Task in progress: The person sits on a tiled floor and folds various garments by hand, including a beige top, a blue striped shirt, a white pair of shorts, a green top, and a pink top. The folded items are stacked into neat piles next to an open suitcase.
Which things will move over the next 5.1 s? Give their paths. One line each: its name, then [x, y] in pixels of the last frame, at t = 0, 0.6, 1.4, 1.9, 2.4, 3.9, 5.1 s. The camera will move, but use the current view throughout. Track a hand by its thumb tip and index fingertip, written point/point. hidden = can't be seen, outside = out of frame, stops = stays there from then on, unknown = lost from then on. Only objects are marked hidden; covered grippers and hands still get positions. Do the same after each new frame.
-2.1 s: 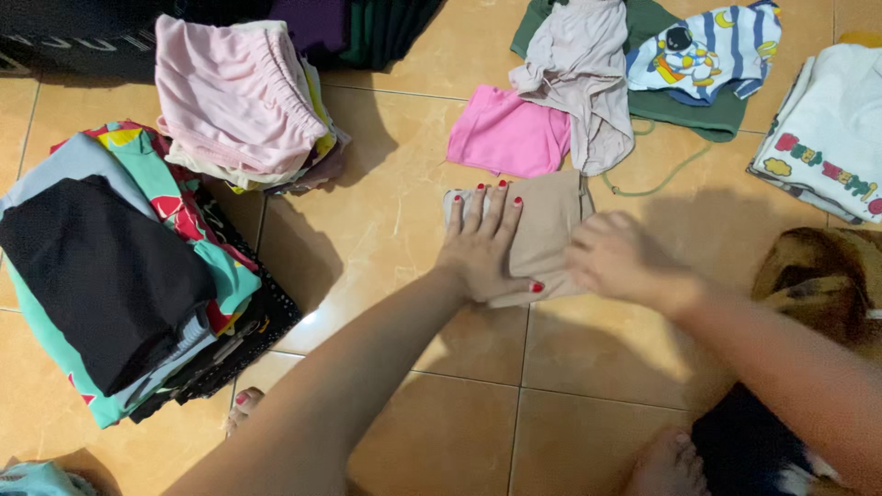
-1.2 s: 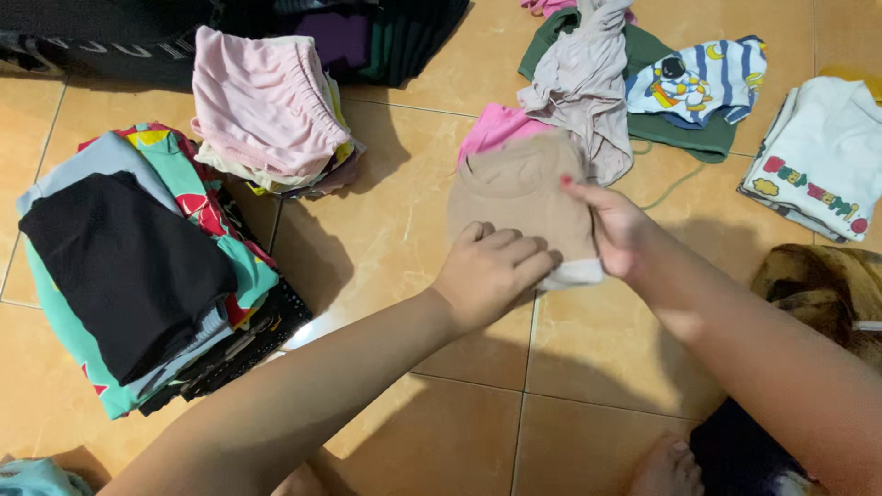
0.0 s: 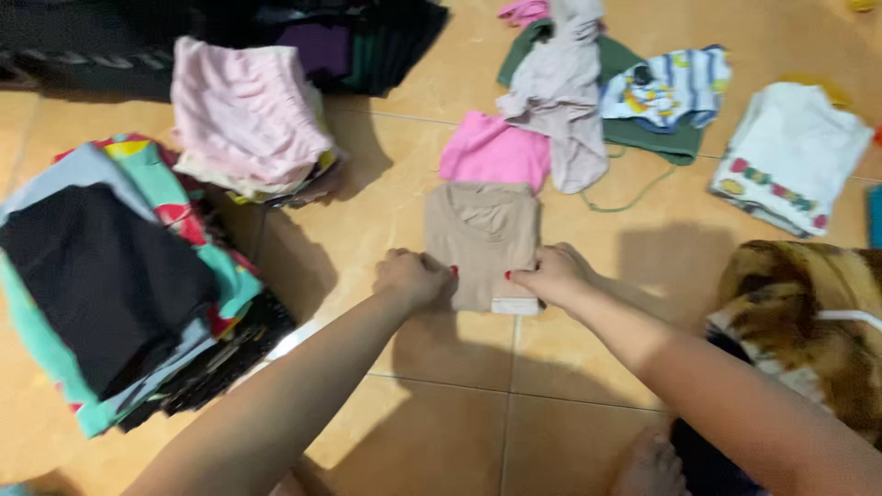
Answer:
beige T-shirt: [482, 247] [640, 170] [819, 97] [833, 98] [838, 105] [827, 143] [827, 143]
blue striped astronaut boxer shorts: [667, 88] [667, 88] [667, 88] [667, 88] [667, 88] [572, 166] [461, 182]
left hand: [447, 269]/[422, 263] [603, 185]/[569, 97] [738, 114]/[767, 73] [748, 118]/[797, 55] [760, 115]/[799, 14] [548, 154]/[544, 103] [401, 247]/[365, 168]
right hand: [516, 278]/[529, 278] [690, 211]/[673, 138] [844, 162]/[870, 87] [852, 166]/outside [840, 170]/[878, 94] [661, 65]/[629, 35] [522, 202]/[487, 185]

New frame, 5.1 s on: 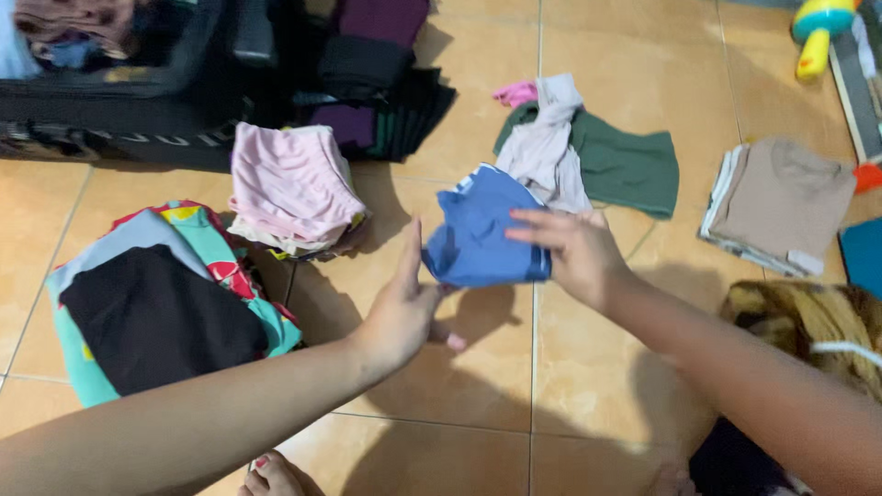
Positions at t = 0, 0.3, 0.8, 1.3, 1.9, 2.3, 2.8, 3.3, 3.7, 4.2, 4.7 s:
blue striped astronaut boxer shorts: [485, 234] [505, 255] [504, 265] [502, 269] [498, 272] [500, 275] [513, 278] [520, 179] [534, 184] [521, 204] [475, 270]
left hand: [442, 291]/[407, 224] [437, 346]/[466, 323] [440, 332]/[449, 322] [460, 303]/[449, 296] [456, 275]/[443, 264] [499, 234]/[481, 196] [496, 223]/[491, 194] [464, 157]/[460, 90] [467, 129]/[467, 97] [456, 149]/[456, 117] [457, 233]/[463, 207]
right hand: [541, 252]/[510, 237] [544, 344]/[538, 320] [525, 342]/[517, 330] [529, 301]/[527, 286] [553, 253]/[562, 247] [548, 264]/[553, 238] [563, 239]/[552, 221] [586, 173]/[585, 144] [607, 146]/[612, 117] [606, 187]/[595, 180] [553, 231]/[555, 206]

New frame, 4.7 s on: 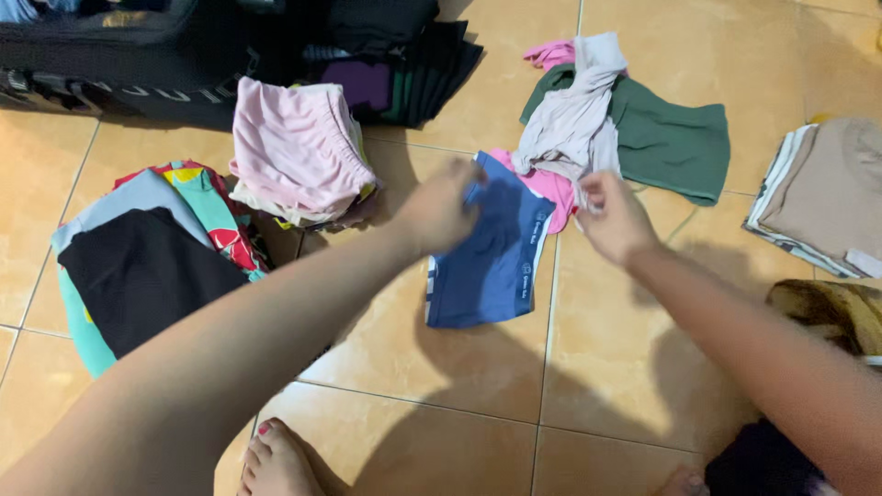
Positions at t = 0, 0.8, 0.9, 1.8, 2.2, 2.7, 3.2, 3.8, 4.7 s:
blue striped astronaut boxer shorts: [489, 248] [488, 256] [490, 264] [505, 248] [503, 242] [501, 248] [518, 269] [520, 263] [579, 260]
left hand: [472, 207]/[480, 179] [440, 343]/[447, 335] [459, 339]/[463, 332] [459, 295]/[475, 241] [475, 222]/[462, 188] [488, 193]/[491, 176] [481, 283]/[490, 276] [489, 332]/[509, 276] [517, 321]/[526, 282]
right hand: [578, 209]/[583, 182] [534, 330]/[523, 320] [541, 331]/[531, 321] [550, 283]/[559, 268] [555, 229]/[557, 220] [542, 237]/[550, 220] [571, 284]/[568, 271] [535, 320]/[526, 273] [600, 262]/[602, 248]

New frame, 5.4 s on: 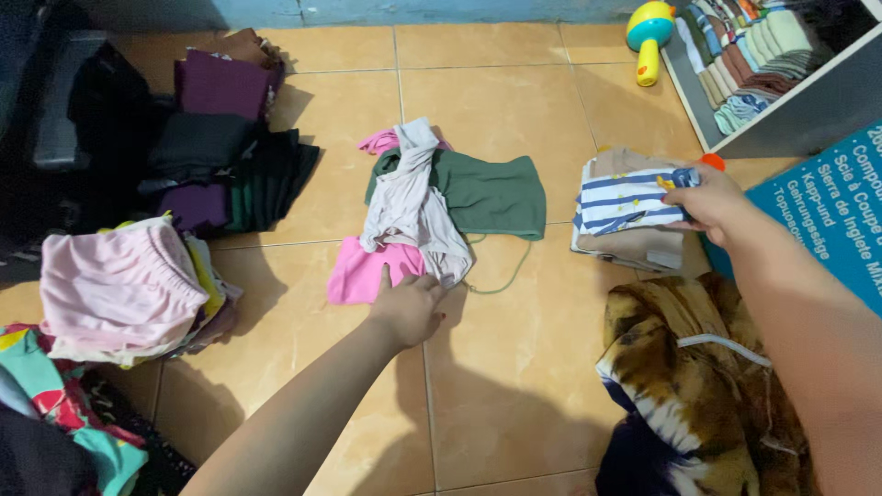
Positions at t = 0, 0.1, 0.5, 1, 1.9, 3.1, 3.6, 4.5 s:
blue striped astronaut boxer shorts: [634, 201] [634, 207] [629, 213] [618, 245] stops
pale pinkish-white underwear: [411, 207] [411, 207] [411, 207] [407, 194] [402, 280] [373, 269] [381, 280] [400, 353]
left hand: [436, 323]/[441, 294] [436, 319]/[442, 286] [403, 312]/[398, 267] [381, 350]/[372, 301] [369, 226]/[370, 204] [269, 195]/[275, 193] [289, 260]/[286, 275] [369, 369]/[374, 344]
right hand: [665, 200]/[668, 182] [671, 212]/[681, 193] [678, 206]/[689, 188] [423, 267]/[395, 224] [366, 172]/[367, 167] [509, 194]/[508, 174] [476, 289]/[467, 286] [424, 292]/[420, 278]

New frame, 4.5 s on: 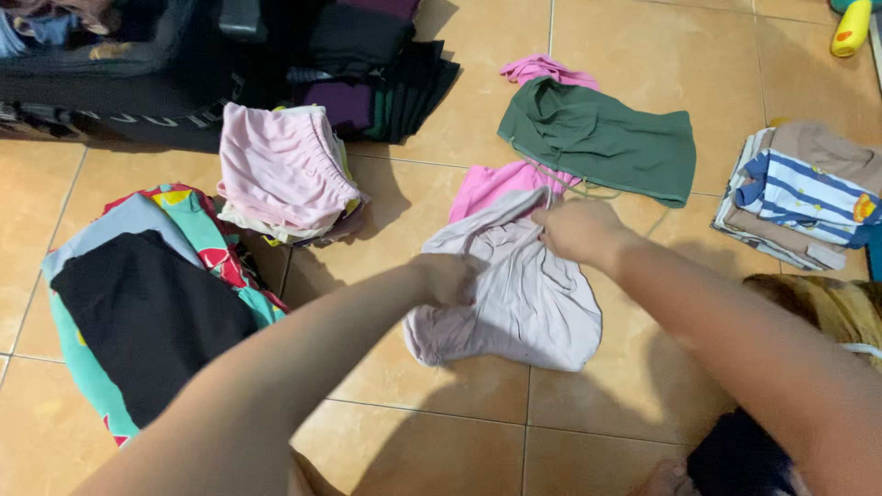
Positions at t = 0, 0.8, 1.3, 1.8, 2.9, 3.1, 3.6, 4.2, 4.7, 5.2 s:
pale pinkish-white underwear: [510, 292] [489, 242] [511, 203] [489, 208] [538, 156] [523, 188] [518, 185] [514, 253] [504, 247] [510, 256]
left hand: [473, 302]/[477, 281] [425, 286]/[429, 271] [410, 183]/[419, 174] [501, 146]/[514, 170] [463, 262]/[448, 223] [439, 150]/[423, 161] [387, 142]/[366, 151] [439, 170]/[439, 140] [510, 312]/[502, 299] [512, 287]/[505, 294]
right hand: [547, 237]/[543, 223] [553, 323]/[539, 314] [632, 172]/[624, 160] [604, 288]/[599, 275] [655, 199]/[658, 186] [654, 200]/[658, 179] [665, 186]/[663, 179] [646, 171]/[632, 147] [528, 308]/[530, 303] [539, 284]/[522, 269]

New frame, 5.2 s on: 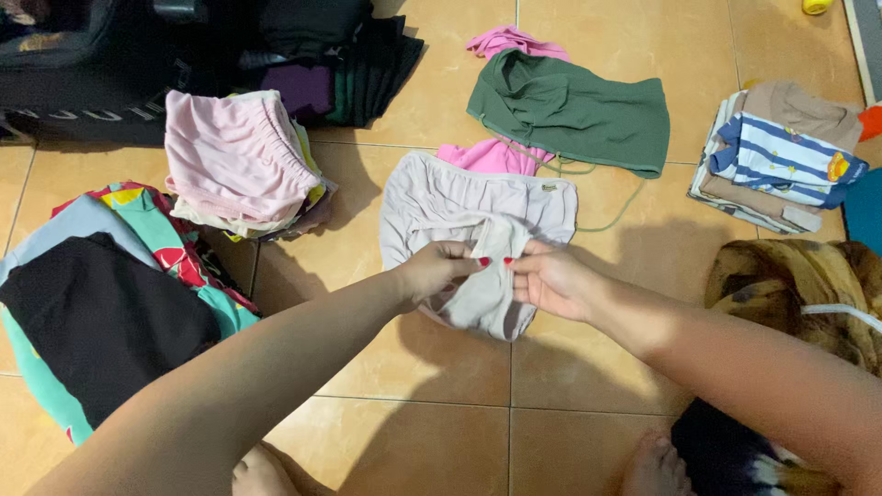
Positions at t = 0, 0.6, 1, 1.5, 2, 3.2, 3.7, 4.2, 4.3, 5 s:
pale pinkish-white underwear: [478, 234] [482, 257] [482, 265] [480, 269] [482, 275] [463, 274] [451, 252] [438, 229] [438, 229] [444, 257]
left hand: [483, 267]/[477, 274] [462, 366]/[461, 357] [451, 343]/[440, 279] [435, 392]/[455, 339] [427, 330]/[438, 314] [409, 218]/[410, 195] [369, 177]/[370, 177] [382, 225]/[400, 181] [415, 293]/[429, 268] [428, 353]/[446, 327]
right hand: [510, 261]/[493, 247] [500, 339]/[493, 335] [507, 351]/[499, 327] [527, 357]/[513, 346] [519, 331]/[521, 321] [556, 247]/[555, 207] [568, 219]/[584, 220] [523, 247]/[529, 227] [483, 326]/[471, 299] [486, 350]/[475, 342]

